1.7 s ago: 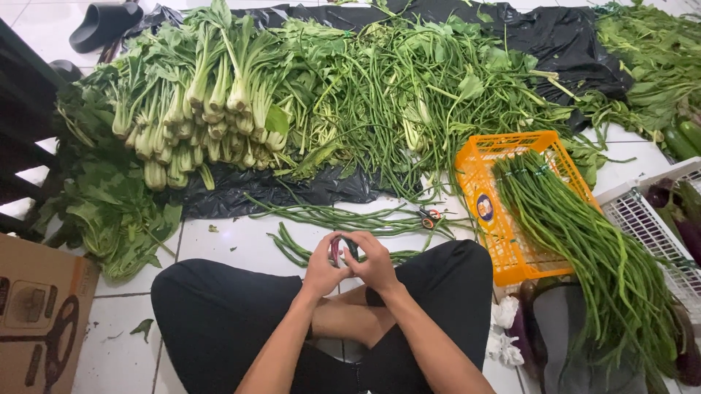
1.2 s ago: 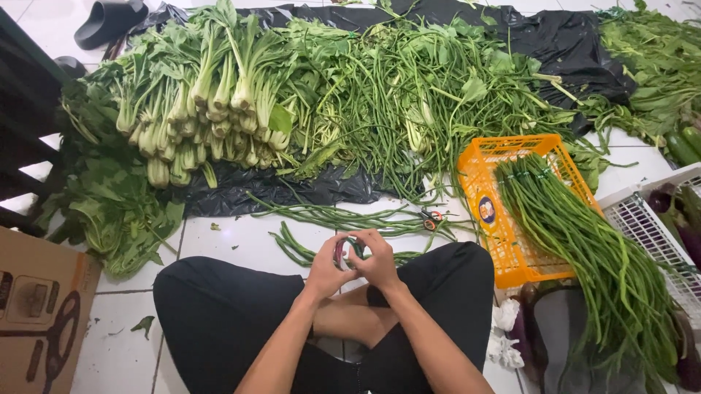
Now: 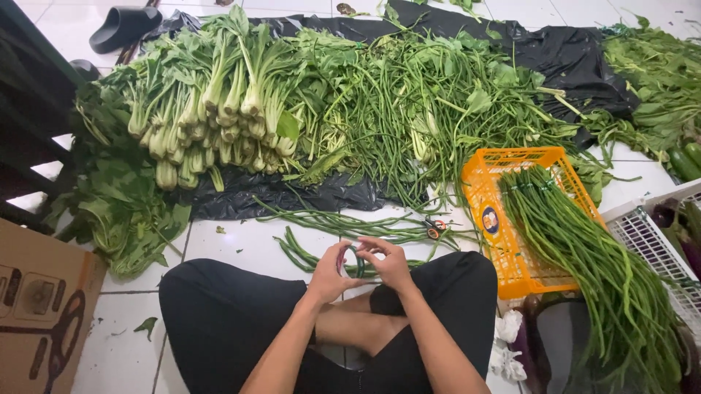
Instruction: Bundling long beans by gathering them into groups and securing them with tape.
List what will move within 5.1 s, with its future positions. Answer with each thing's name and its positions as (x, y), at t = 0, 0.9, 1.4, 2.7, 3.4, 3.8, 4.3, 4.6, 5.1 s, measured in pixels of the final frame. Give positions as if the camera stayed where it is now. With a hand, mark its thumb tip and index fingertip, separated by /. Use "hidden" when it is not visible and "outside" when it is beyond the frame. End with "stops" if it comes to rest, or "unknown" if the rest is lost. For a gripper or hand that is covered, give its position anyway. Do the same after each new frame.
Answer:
right hand: (357, 254)/(358, 239) (358, 257)/(359, 248) (358, 253)/(357, 248) (357, 250)/(360, 256) (357, 257)/(360, 238) (358, 253)/(360, 244) (356, 257)/(354, 247) (355, 255)/(356, 248) (354, 252)/(357, 255)

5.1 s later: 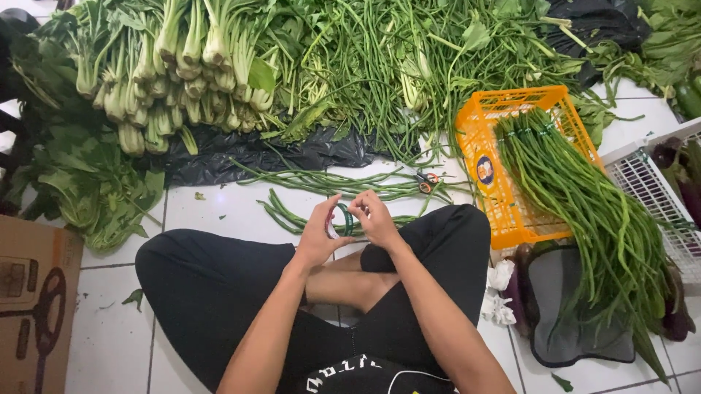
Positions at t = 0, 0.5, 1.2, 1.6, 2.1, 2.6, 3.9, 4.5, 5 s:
roll of green tape: (340, 221) (337, 221) (339, 223) (337, 218) (340, 221) (343, 223) (351, 225) (346, 232) (352, 233)
left hand: (354, 240)/(340, 196) (349, 240)/(337, 197) (351, 243)/(340, 206) (351, 236)/(336, 201) (354, 240)/(343, 200) (359, 243)/(346, 206) (361, 246)/(349, 213) (362, 236)/(349, 217) (369, 244)/(356, 217)
right hand: (348, 208)/(351, 210) (349, 212)/(345, 193) (350, 212)/(344, 198) (349, 208)/(344, 193) (348, 214)/(348, 205) (347, 210)/(350, 211) (357, 207)/(370, 186) (365, 198)/(385, 186) (364, 190)/(384, 178)

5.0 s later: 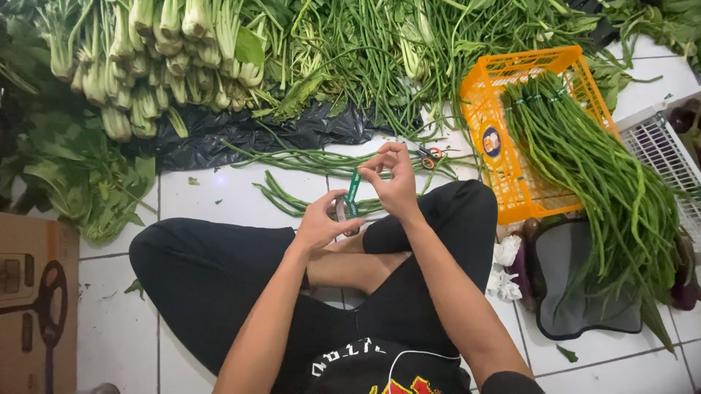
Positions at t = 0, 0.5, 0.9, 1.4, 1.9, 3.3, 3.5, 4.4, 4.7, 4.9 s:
orange and black scissors: (427, 156) (427, 156) (427, 156) (427, 156) (425, 162) (384, 186) stops
left hand: (364, 227)/(350, 197) (364, 214)/(355, 192) (371, 223)/(363, 194) (365, 220)/(359, 194) (359, 211)/(349, 187) (360, 214)/(353, 185) stops
right hand: (358, 170)/(379, 155) (357, 163)/(379, 148) (358, 160)/(374, 135) (371, 158)/(374, 146) (434, 171)/(436, 158) (395, 203)/(385, 190) stops

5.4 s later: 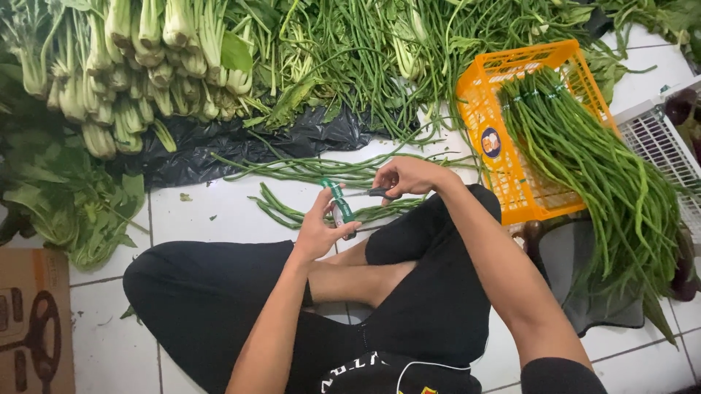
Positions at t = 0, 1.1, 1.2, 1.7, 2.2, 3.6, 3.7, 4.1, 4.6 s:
roll of green tape: (342, 221) (352, 234) (353, 234) (354, 235) (322, 236) (220, 226) stops
orange and black scissors: (378, 192) (437, 160) stops
small bunch of long beans: (369, 213) (369, 213) (369, 213) (369, 213) (369, 213) (369, 213) (369, 213) (322, 200) (319, 217)
strip of green tape: (333, 190) (349, 200) (351, 200) (350, 202) (349, 183) (311, 185) (306, 185) (296, 193) (281, 186)
left hand: (362, 225)/(345, 185) (365, 247)/(358, 213) (365, 248)/(357, 213) (363, 252)/(356, 216) (334, 251)/(330, 210) (268, 199)/(279, 193) (280, 194)/(289, 193) (316, 222)/(303, 154) (298, 195)/(310, 222)
right hand: (388, 201)/(380, 189) (443, 159)/(441, 158) (419, 160)/(418, 149) (350, 198)/(339, 172) (358, 170)/(361, 151) (302, 231)/(309, 194) (292, 236)/(297, 198) (303, 217)/(306, 203) (310, 244)/(313, 201)

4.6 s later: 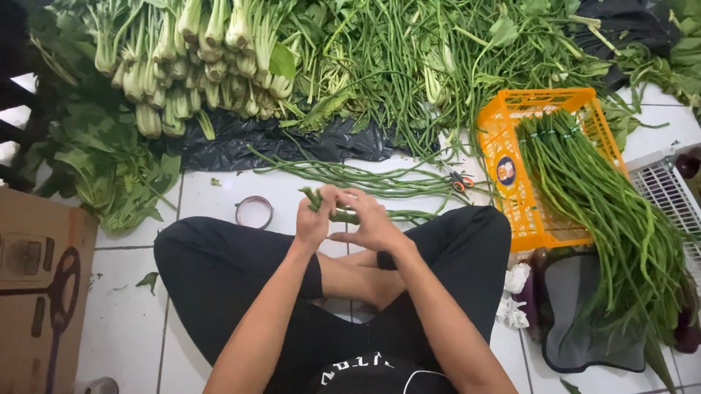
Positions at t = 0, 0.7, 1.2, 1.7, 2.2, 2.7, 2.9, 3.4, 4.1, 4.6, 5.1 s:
small bunch of long beans: (342, 216) (342, 229) (341, 229) (331, 225) (328, 224) (324, 224) (325, 224) (330, 221) (325, 221) (324, 223) (312, 217)
strip of green tape: (316, 177) (298, 155) (313, 148) (323, 175) (329, 195) (327, 201) (326, 203) (334, 188) (319, 193) (317, 198) (315, 198)
left hand: (332, 185)/(337, 212) (338, 203)/(338, 223) (337, 205)/(340, 223) (321, 191)/(332, 201) (308, 185)/(323, 200) (299, 180)/(320, 210) (296, 180)/(316, 212) (278, 174)/(303, 203) (288, 178)/(317, 187) (286, 178)/(316, 183) (287, 178)/(317, 181)
right hand: (332, 236)/(339, 199) (307, 208)/(312, 203) (310, 215)/(312, 174) (336, 236)/(336, 216) (343, 235)/(333, 217) (332, 233)/(330, 213) (335, 235)/(329, 219) (343, 196)/(346, 174) (320, 202)/(328, 169) (315, 208)/(323, 170) (308, 215)/(315, 173)

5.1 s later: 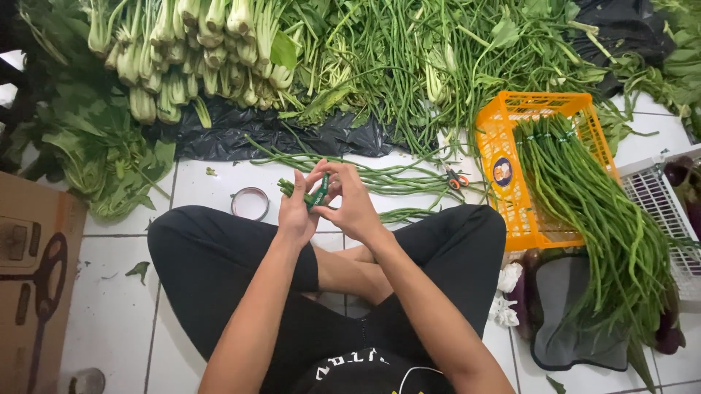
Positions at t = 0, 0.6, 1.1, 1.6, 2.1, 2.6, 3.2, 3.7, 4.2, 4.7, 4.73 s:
small bunch of long beans: (322, 209) (328, 210) (330, 210) (325, 205) (331, 198) (340, 199) (343, 200) (343, 193) (345, 188) (340, 195) (340, 195)
strip of green tape: (321, 192) (323, 199) (322, 198) (322, 195) (330, 186) (340, 195) (345, 201) (344, 195) (344, 190) (341, 197) (341, 197)
left hand: (293, 170)/(323, 174) (311, 172)/(331, 185) (320, 175)/(326, 197) (312, 174)/(327, 195) (341, 196)/(331, 197) stops
right hand: (313, 208)/(322, 166) (313, 213)/(323, 166) (314, 216)/(329, 162) (319, 213)/(331, 220) (333, 207)/(336, 216) (337, 200)/(340, 216) (341, 202)/(345, 221) (343, 196)/(345, 217) (345, 189)/(345, 209) (337, 200)/(341, 211) (337, 200)/(340, 212)

